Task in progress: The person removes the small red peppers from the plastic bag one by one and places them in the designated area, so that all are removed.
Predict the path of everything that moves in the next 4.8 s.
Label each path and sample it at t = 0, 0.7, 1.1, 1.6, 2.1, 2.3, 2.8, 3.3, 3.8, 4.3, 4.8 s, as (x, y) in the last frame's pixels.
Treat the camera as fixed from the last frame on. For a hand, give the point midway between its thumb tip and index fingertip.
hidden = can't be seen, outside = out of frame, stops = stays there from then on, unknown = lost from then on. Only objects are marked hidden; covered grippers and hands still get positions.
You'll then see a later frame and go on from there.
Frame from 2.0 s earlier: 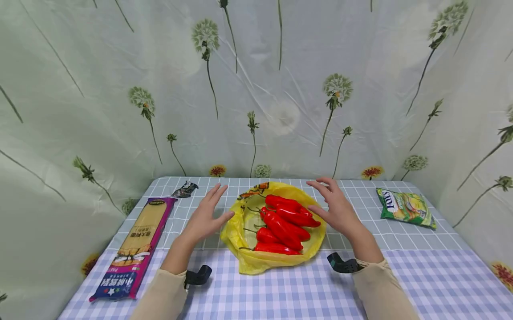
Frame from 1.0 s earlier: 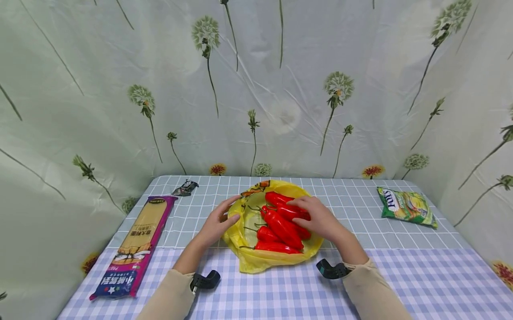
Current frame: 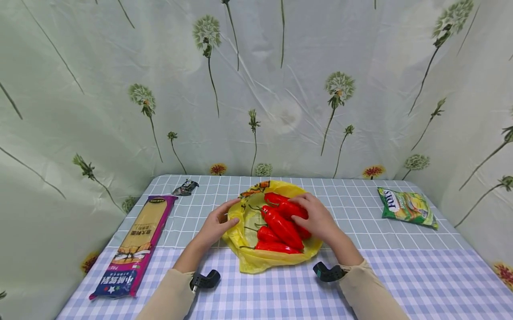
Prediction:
small red pepper: (294, 211) (301, 194) (310, 189) (321, 186) (333, 188) (333, 191) (334, 197) (334, 203) (333, 203) (335, 204) (338, 204)
right hand: (288, 211) (296, 195) (307, 187) (320, 183) (329, 185) (330, 188) (331, 195) (331, 203) (330, 203) (331, 196) (319, 191)

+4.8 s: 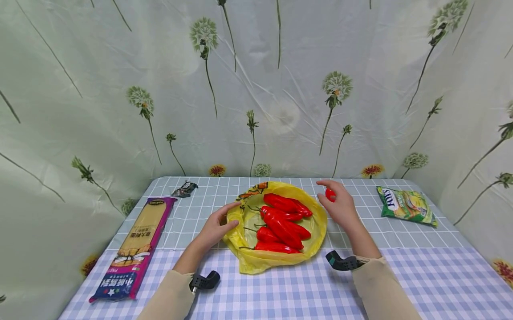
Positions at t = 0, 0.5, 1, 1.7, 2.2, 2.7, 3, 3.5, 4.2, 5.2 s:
small red pepper: (281, 228) (281, 228) (281, 228) (279, 225) (279, 225) (280, 222) (280, 220) (287, 206) (303, 194) (322, 181)
right hand: (318, 190) (303, 193) (287, 205) (275, 225) (274, 226) (275, 223) (278, 221) (284, 208) (299, 194) (317, 190)

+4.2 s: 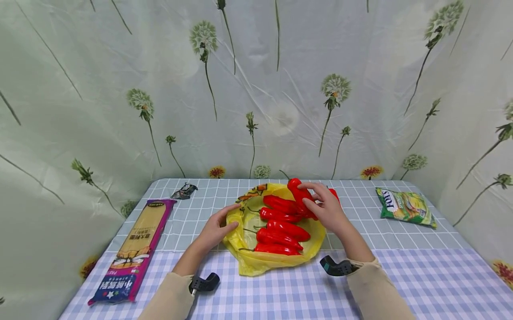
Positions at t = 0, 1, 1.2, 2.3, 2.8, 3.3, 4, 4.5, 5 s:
small red pepper: (302, 196) (321, 183) (325, 183) (342, 188) (347, 193) (347, 199) stops
right hand: (298, 195) (316, 191) (320, 191) (339, 191) (343, 194) (348, 200) (347, 203) (347, 203) (349, 199)

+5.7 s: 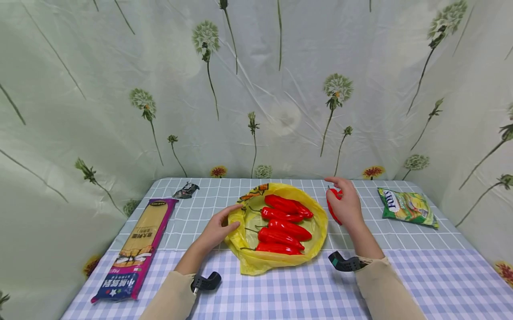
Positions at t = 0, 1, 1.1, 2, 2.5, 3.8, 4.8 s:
small red pepper: (290, 230) (290, 230) (290, 230) (287, 228) (286, 228) (298, 206) (324, 184)
right hand: (326, 186) (287, 222) (287, 224) (285, 230) (285, 231) (296, 209) (325, 186)

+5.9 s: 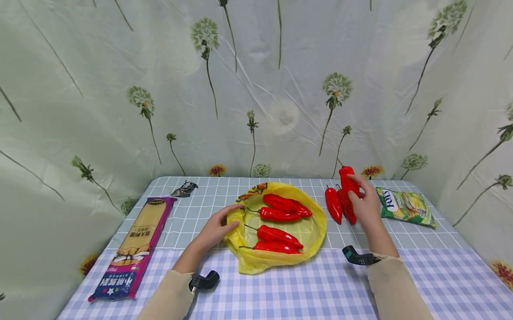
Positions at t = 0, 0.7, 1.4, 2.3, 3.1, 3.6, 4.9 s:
small red pepper: (350, 183) (360, 190) (359, 199) (359, 198) (364, 206) stops
right hand: (350, 182) (360, 192) (361, 202) (356, 195) (323, 191) (303, 199) (276, 230)

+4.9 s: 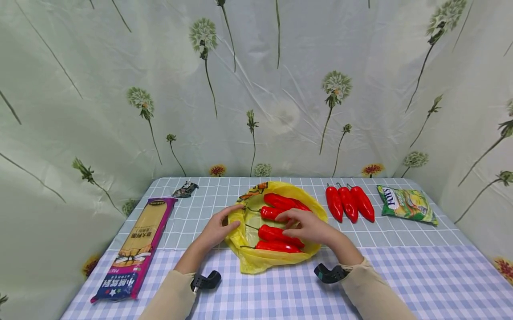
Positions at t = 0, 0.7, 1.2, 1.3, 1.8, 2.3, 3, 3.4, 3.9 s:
small red pepper: (277, 235) (275, 235) (275, 234) (275, 232) (280, 219) (291, 209) (318, 187) (330, 182) (341, 180)
right hand: (277, 229) (275, 236) (275, 235) (276, 233) (281, 221) (290, 211) (318, 187) (334, 181) (346, 180)

